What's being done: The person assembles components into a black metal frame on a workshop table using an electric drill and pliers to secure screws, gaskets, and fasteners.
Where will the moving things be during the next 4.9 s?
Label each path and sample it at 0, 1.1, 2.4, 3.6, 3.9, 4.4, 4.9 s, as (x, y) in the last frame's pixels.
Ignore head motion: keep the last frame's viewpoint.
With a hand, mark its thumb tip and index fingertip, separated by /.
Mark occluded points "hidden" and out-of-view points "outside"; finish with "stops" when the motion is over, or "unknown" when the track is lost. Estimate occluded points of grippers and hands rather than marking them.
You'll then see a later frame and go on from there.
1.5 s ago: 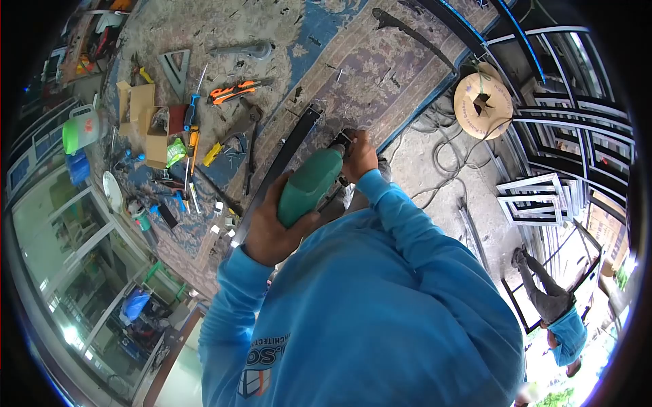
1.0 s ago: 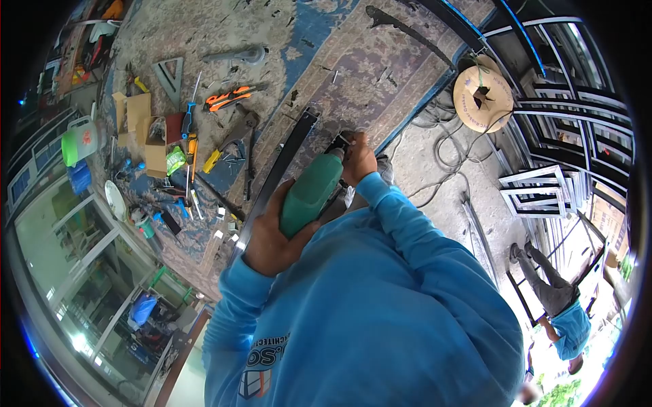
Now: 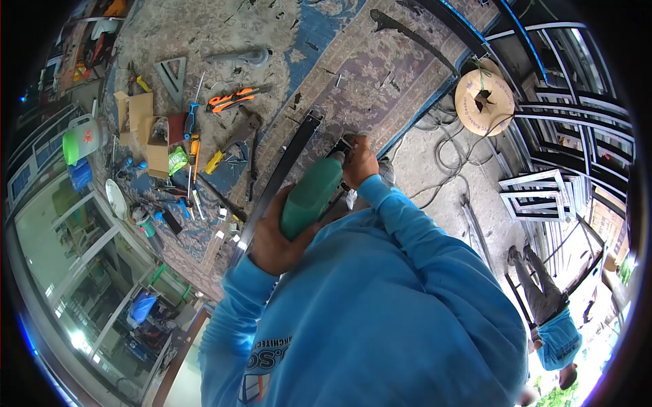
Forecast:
green electric drill: (313, 193) (316, 199) (239, 252) (197, 254) stops
hand rivet gun with yellow grip: (242, 132) (242, 132) (242, 132) (213, 218) (248, 241) (279, 231) (296, 209)
long black metal profile: (339, 151) (259, 249) (269, 242) (279, 214) stops
small silver blind rivet: hidden hidden hidden hidden (227, 172) (229, 238) hidden
left hand: (316, 227)/(292, 184) (321, 234)/(292, 196) (231, 301)/(223, 261) (208, 256)/(202, 249) (240, 265)/(230, 250) (275, 266)/(269, 244) (301, 219)/(288, 210)
right hand: (339, 158)/(356, 141) (338, 160)/(355, 142) (330, 162)/(349, 140) (240, 173)/(241, 168) (227, 177)/(225, 170) (224, 235)/(221, 220) (326, 186)/(320, 166)

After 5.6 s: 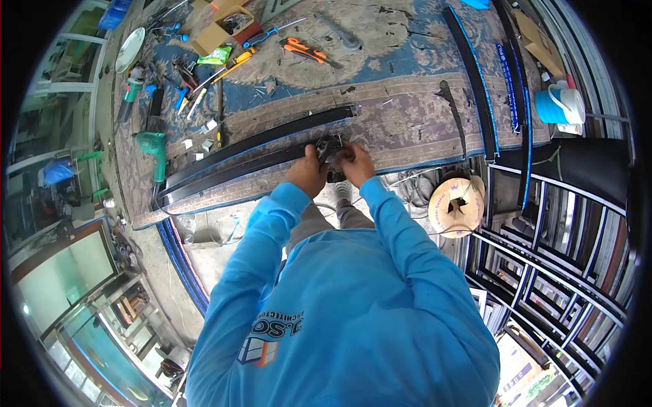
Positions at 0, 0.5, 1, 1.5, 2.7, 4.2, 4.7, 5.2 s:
hand rivet gun with yellow grip: (323, 155) (322, 155) (323, 155) (318, 173) (319, 172) (295, 176) (241, 99) (273, 83)
left hand: (326, 166)/(311, 153) (325, 169)/(310, 158) (325, 171)/(311, 160) (322, 195)/(311, 170) (320, 212)/(309, 198) (279, 223)/(278, 222) (238, 137)/(232, 126) (206, 127)/(200, 121)
right hand: (339, 157)/(342, 145) (343, 153)/(343, 143) (343, 150)/(343, 145) (327, 140)/(316, 160) (332, 134)/(319, 148) (299, 152)/(306, 146) (296, 163)/(309, 149) (300, 151)/(311, 145)

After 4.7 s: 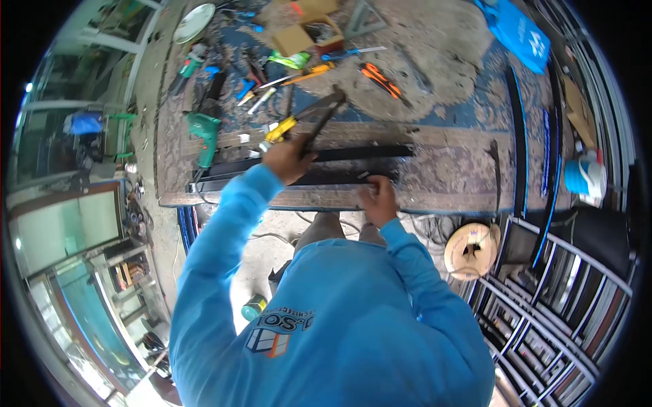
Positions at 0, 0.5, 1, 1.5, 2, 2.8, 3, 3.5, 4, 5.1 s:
green electric drill: (204, 130) (204, 130) (204, 130) (204, 130) (204, 130) (204, 130) (204, 130) (203, 124) (253, 121) (430, 134)
hand rivet gun with yellow grip: (315, 112) (344, 102) stops
long black metal profile: (321, 156) (321, 156) (321, 156) (305, 161) (310, 162) (309, 160) (309, 164) (309, 160) (323, 156) (402, 154)
small silver angle bracket: hidden hidden (334, 153) (428, 149) (418, 152) (415, 154) stops
left hand: (313, 153)/(308, 140) (267, 127)/(262, 119) (321, 164)/(332, 147) (343, 163)/(350, 146) (341, 163)/(348, 155) (342, 164)/(347, 153) (280, 128)/(266, 109) (215, 139)/(191, 126) (233, 153)/(229, 128) (416, 152)/(413, 121)
right hand: (358, 189)/(372, 180) (365, 180)/(375, 176) (335, 161)/(341, 155) (423, 150)/(432, 143) (416, 154)/(419, 154) (406, 158)/(416, 151) stops

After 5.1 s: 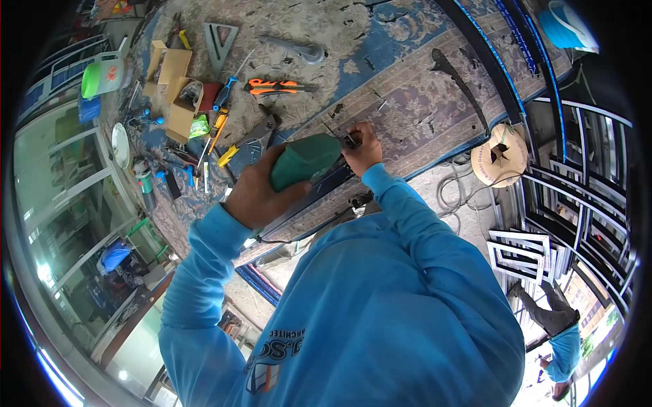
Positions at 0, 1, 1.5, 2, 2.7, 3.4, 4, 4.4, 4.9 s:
green electric drill: (304, 163) (291, 185) (348, 189) (355, 188) (357, 186) (333, 175) (299, 213) (192, 243) (192, 222)
long black metal profile: (334, 151) (269, 208) stops
small silver angle bracket: (351, 139) (369, 133) (384, 160) (387, 159) (384, 158) (384, 161) (359, 167) (343, 171) (343, 171)
left hand: (307, 188)/(291, 146) (293, 220)/(274, 174) (347, 217)/(340, 175) (358, 216)/(348, 170) (364, 213)/(350, 169) (344, 200)/(330, 163) (294, 250)/(281, 205) (203, 264)/(174, 247) (228, 205)/(218, 195)
right hand: (343, 145)/(353, 130) (375, 127)/(378, 119) (385, 159)/(382, 153) (385, 159)/(384, 153) (384, 161)/(382, 154) (384, 161)/(387, 157) (386, 156)/(388, 152) (383, 144)/(392, 125) (302, 173)/(303, 163)

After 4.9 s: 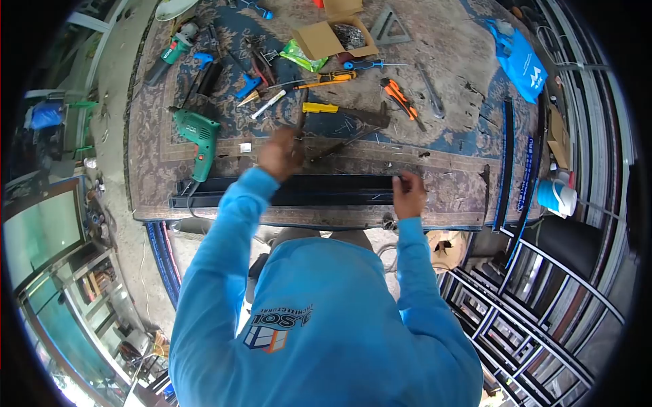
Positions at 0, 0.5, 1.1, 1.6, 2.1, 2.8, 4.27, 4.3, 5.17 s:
hand rivet gun with yellow grip: (365, 119) (309, 125) (296, 194) (355, 204) (370, 198) (371, 186) (403, 193) (401, 192) (396, 197)
small silver angle bracket: (432, 199) (432, 199) (432, 199) (432, 199) (437, 202) (426, 184) hidden hidden hidden
small silver blind rivet: hidden hidden (349, 125) (386, 172) hidden hidden hidden hidden hidden
left hand: (301, 151)/(298, 134) (301, 157)/(293, 146) (296, 209)/(293, 195) (352, 223)/(354, 205) (384, 211)/(374, 195) (386, 200)/(372, 177) (404, 219)/(397, 200) (401, 227)/(391, 209) (387, 234)/(374, 219)
right hand: (396, 179)/(403, 173) (380, 134)/(383, 131) (350, 132)/(351, 126) (395, 171)/(394, 162) (434, 201)/(446, 198) (418, 187)/(424, 180) (423, 172)/(417, 175) stops

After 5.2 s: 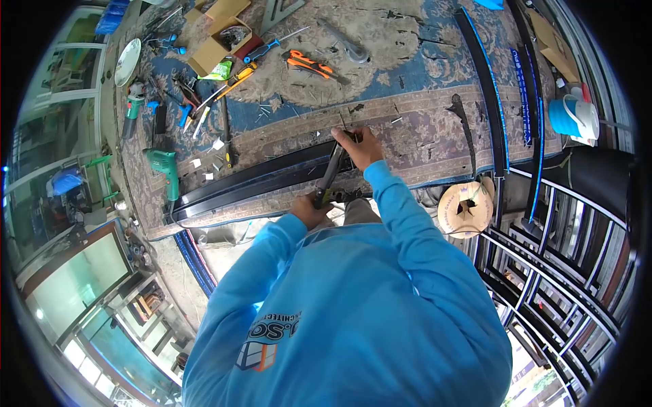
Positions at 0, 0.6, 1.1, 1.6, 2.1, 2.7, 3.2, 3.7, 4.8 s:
green electric drill: (164, 166) (164, 166) (164, 166) (164, 166) (164, 166) (164, 166) (164, 166) (163, 162) (247, 152)
hand rivet gun with yellow grip: (334, 165) (329, 164) (330, 164) (332, 162) (330, 163) (215, 253) (282, 92) (288, 97) (288, 97)
long black metal profile: (260, 187) (260, 187) (260, 187) (260, 187) (260, 187) (260, 187) (260, 187) (265, 188) (268, 173)
left hand: (331, 208)/(319, 195) (322, 206)/(314, 191) (333, 204)/(321, 198) (336, 202)/(323, 200) (332, 205)/(319, 198) (195, 275)/(187, 269) (256, 137)/(252, 127) (185, 171)/(156, 169) (235, 182)/(233, 157)
right hand: (336, 133)/(354, 134) (335, 136)/(354, 136) (336, 133)/(355, 136) (336, 130)/(355, 134) (336, 129)/(354, 135) (347, 143)/(357, 134) (351, 144)/(359, 134) (328, 161)/(340, 156) (395, 151)/(396, 151)

